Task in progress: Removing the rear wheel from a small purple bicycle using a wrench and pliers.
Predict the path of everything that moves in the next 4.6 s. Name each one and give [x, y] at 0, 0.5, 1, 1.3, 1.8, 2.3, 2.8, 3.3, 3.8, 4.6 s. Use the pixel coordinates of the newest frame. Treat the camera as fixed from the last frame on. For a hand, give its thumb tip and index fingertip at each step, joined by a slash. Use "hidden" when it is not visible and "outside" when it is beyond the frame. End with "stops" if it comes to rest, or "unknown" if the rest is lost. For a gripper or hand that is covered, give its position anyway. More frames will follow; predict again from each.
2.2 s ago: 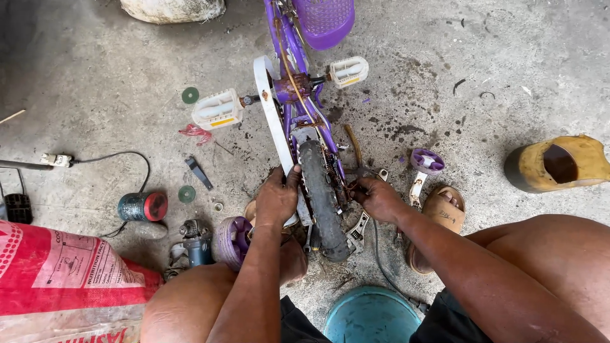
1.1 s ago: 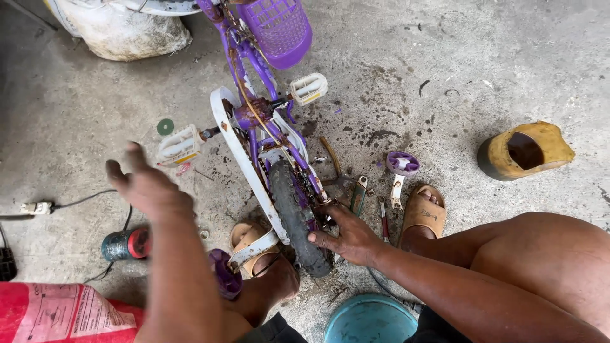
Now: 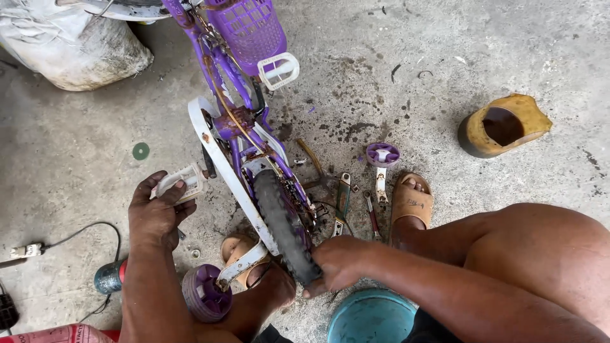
small purple bicycle: [236, 129] [238, 128] [236, 130] [233, 132] [230, 133] [226, 134] [217, 138] [225, 137] [224, 140] [208, 145]
left hand: [182, 184]/[165, 175] [168, 172]/[153, 164] [162, 173]/[145, 162] [183, 188]/[170, 179] [187, 187]/[173, 180] [149, 171]/[134, 171] [187, 168]/[177, 155] [210, 168]/[188, 142] [221, 183]/[198, 149] [191, 192]/[179, 158]
right hand: [308, 297]/[326, 287] [286, 268]/[311, 251] [310, 292]/[323, 266] [298, 289]/[325, 272] [293, 285]/[324, 266] [278, 269]/[298, 244] [279, 283]/[291, 234] [290, 271]/[302, 240] [295, 256]/[307, 245] [281, 289]/[295, 246]

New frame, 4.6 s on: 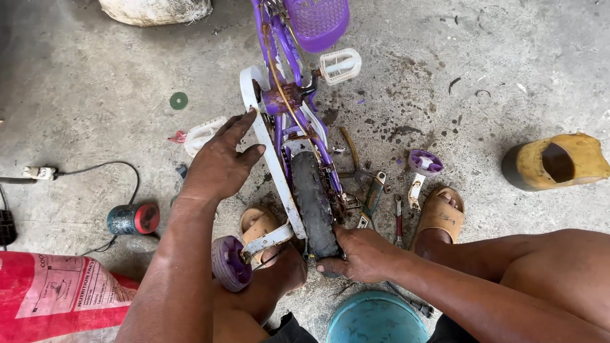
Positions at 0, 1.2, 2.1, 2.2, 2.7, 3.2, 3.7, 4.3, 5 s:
small purple bicycle: [283, 105] [299, 105] [300, 87] [300, 86] [310, 89] [308, 92] [313, 87] [312, 83] [317, 75]
left hand: [261, 148]/[254, 110] [287, 124]/[289, 100] [301, 130]/[288, 97] [305, 137]/[291, 102] [332, 200]/[332, 185] [348, 227]/[341, 221] [342, 207]/[341, 204] [351, 209]/[348, 210] [293, 185]/[287, 184]
right hand: [318, 269]/[332, 230] [335, 243]/[352, 194] [371, 199]/[372, 159] [371, 197]/[371, 158] [372, 203]/[372, 161] [367, 198]/[373, 159] [366, 195]/[375, 154] [367, 195]/[375, 185] [385, 182]/[389, 152]

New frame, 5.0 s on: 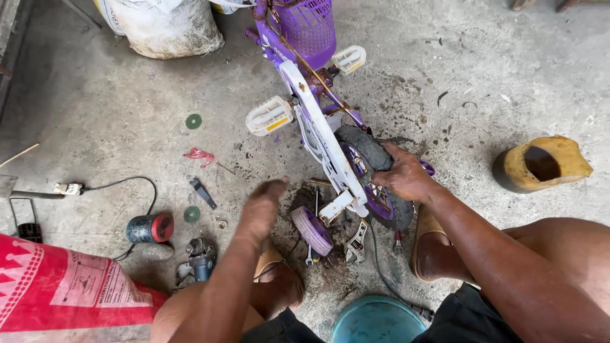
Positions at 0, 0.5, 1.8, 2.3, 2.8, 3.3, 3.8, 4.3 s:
small purple bicycle: [311, 93] [320, 90] [341, 97] [372, 92] [377, 102] [394, 110] [399, 117] [391, 137]
left hand: [288, 181]/[284, 183] [342, 177]/[342, 190] [374, 161]/[366, 178] [365, 154]/[365, 153] [320, 155]/[325, 152] [322, 164]/[325, 159] [333, 161]/[334, 151] [349, 135]/[353, 123]
right hand: [374, 183]/[377, 157] [388, 159]/[390, 129] [395, 146]/[406, 133] [415, 159]/[429, 148] [419, 172]/[427, 160] [421, 179]/[427, 165] [424, 194]/[435, 186] [431, 230]/[420, 238]

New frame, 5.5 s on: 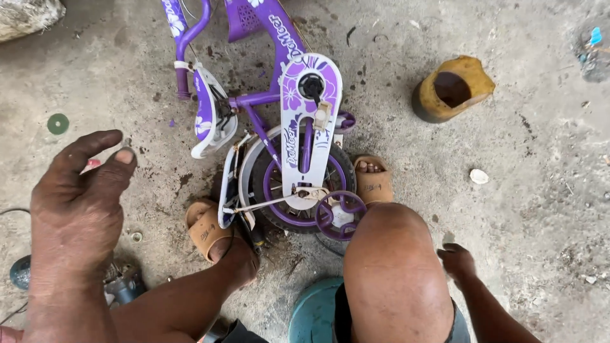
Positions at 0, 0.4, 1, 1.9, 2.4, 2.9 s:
slim silver spanner: hidden hidden hidden [246, 228] [262, 242] [276, 255]
left hand: [128, 156]/[120, 140] [144, 134]/[130, 114] [36, 170]/[35, 147] [263, 250]/[265, 252] [272, 253]/[265, 253] [291, 273]/[294, 284]
right hand: [439, 254]/[443, 247] [439, 228]/[440, 216] unknown

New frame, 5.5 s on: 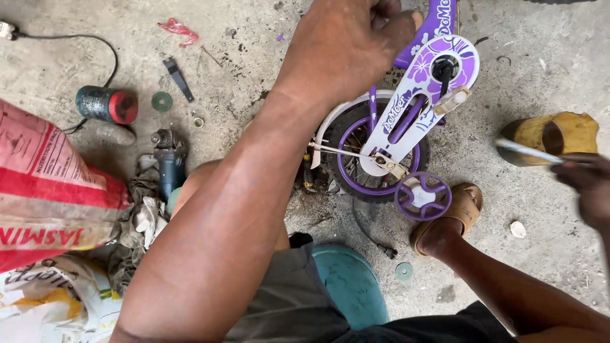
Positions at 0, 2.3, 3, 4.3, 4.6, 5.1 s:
slim silver spanner: [532, 152] hidden [567, 154] [411, 163] [410, 160] [407, 160]
left hand: [415, 23]/[402, 31] [406, 56]/[380, 51] [416, 53]/[398, 57] [253, 83]/[253, 84] [263, 90]/[262, 88] [276, 93]/[274, 91]

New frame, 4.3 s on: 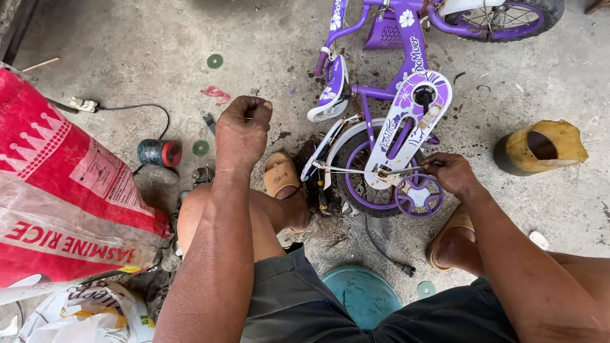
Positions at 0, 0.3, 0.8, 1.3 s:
left hand: [268, 104]/[268, 106] [275, 109]/[275, 109] [284, 110]/[283, 111] [291, 113]/[289, 115]

